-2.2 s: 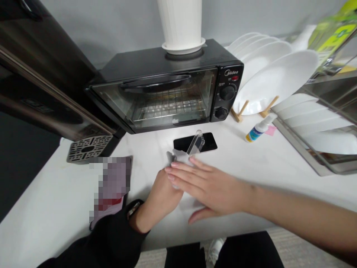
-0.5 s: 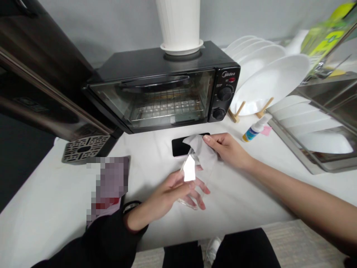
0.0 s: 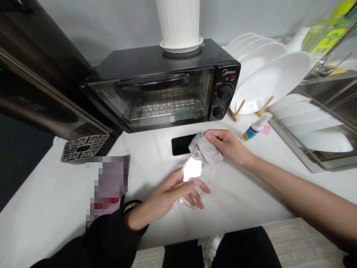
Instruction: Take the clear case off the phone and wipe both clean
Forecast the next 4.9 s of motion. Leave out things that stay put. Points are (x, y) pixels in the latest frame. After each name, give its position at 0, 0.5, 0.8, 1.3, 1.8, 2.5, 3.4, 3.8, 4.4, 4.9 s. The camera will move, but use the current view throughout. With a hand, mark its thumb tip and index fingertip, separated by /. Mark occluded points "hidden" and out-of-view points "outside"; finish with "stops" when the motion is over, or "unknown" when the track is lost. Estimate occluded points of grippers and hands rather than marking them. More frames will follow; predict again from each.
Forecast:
clear phone case: (196, 176) (195, 171) (197, 172) (192, 170) (193, 171) (190, 166) (192, 164) (192, 168) (192, 170) (188, 180)
gray cleaning cloth: (205, 148) (195, 140) (204, 146) (194, 141) (198, 143) (197, 141) (197, 142) (197, 140) (201, 143) (188, 153)
left hand: (197, 182)/(203, 168) (197, 177)/(199, 164) (197, 177)/(197, 162) (196, 174)/(195, 161) (194, 175)/(196, 159) (189, 172)/(194, 158) (190, 171)/(181, 147) (192, 177)/(188, 148) (187, 171)/(203, 170) (188, 167)/(188, 157)
right hand: (204, 134)/(206, 148) (202, 142)/(200, 149) (201, 139)/(205, 147) (201, 145)/(202, 149) (201, 146)/(205, 150) (197, 156)/(194, 148) (197, 151)/(202, 146) (200, 155)/(197, 149) (208, 135)/(212, 147) (201, 164)/(187, 150)

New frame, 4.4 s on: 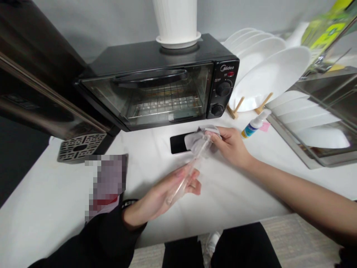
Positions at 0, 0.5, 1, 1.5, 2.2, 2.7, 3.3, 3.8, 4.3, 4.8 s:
clear phone case: (191, 168) (187, 178) (185, 165) (185, 167) (186, 176) (183, 176) (181, 173) (181, 166) (179, 163) (185, 176)
gray cleaning cloth: (200, 141) (187, 151) (181, 156) (183, 156) (185, 161) (179, 191) (180, 199) (179, 176) (180, 170) (183, 170)
left hand: (185, 169)/(202, 168) (187, 165)/(187, 155) (184, 175)/(182, 147) (180, 181)/(178, 139) (169, 149)/(187, 147) (166, 149)/(185, 150) (164, 146)/(182, 147) (167, 148)/(182, 146) (164, 147)/(179, 140) (167, 147)/(185, 144)
right hand: (207, 133)/(211, 145) (200, 162)/(186, 148) (189, 196)/(178, 152) (187, 196)/(176, 161) (185, 192)/(178, 166) (190, 220)/(178, 189) (188, 219)/(175, 188) (187, 209)/(176, 174) (188, 209)/(175, 168) (186, 211)/(176, 167)

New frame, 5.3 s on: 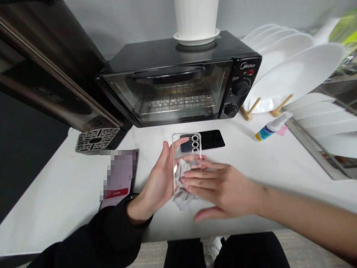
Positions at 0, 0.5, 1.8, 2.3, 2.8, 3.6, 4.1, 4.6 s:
clear phone case: (187, 165) (193, 177) hidden (190, 177) (187, 164) (216, 189) (217, 189) (215, 180)
gray cleaning cloth: (184, 184) (189, 177) (193, 158) (182, 186) (184, 151) (221, 184) (222, 188) (217, 175)
left hand: (172, 143)/(191, 142) (178, 147)/(196, 148) unknown
right hand: (196, 214)/(185, 176) (195, 213)/(186, 173) (199, 190)/(192, 149) (198, 205)/(180, 177) (182, 205)/(176, 154) outside/(202, 185) outside/(197, 184) (214, 247)/(197, 171)

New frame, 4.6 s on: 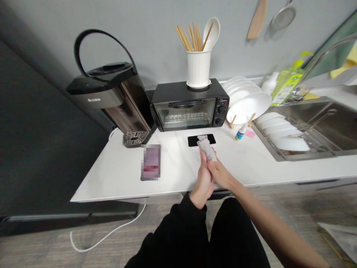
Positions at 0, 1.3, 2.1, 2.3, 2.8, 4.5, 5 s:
clear phone case: (208, 154) (213, 165) (217, 158) stops
gray cleaning cloth: (208, 150) (216, 157) (202, 125) (196, 146) (196, 145) (196, 145) (203, 136)
left hand: (196, 148)/(205, 142) (210, 148)/(208, 138) (200, 129)/(207, 128) (189, 127)/(199, 130) (192, 133)/(202, 133) stops
right hand: (206, 174)/(198, 152) (223, 168)/(213, 158) (202, 139)/(201, 123) (196, 163)/(189, 141) (203, 159)/(194, 144) (205, 158)/(198, 146) (206, 150)/(200, 140)

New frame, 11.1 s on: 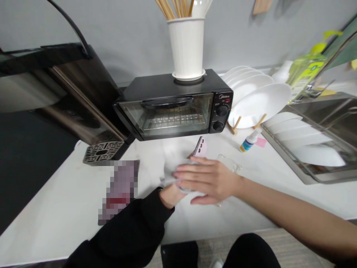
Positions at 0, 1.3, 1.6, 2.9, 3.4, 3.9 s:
gray cleaning cloth: (177, 177) (193, 138) (189, 144) (203, 152) (205, 137) (202, 138)
pink smartphone with black screen: hidden hidden (190, 168) (203, 169) (206, 154) (203, 151)
right hand: (196, 193)/(183, 172) (199, 168)/(188, 153) (198, 178)/(189, 154) (209, 164)/(203, 147) (210, 162)/(210, 140) (211, 148)/(207, 139)

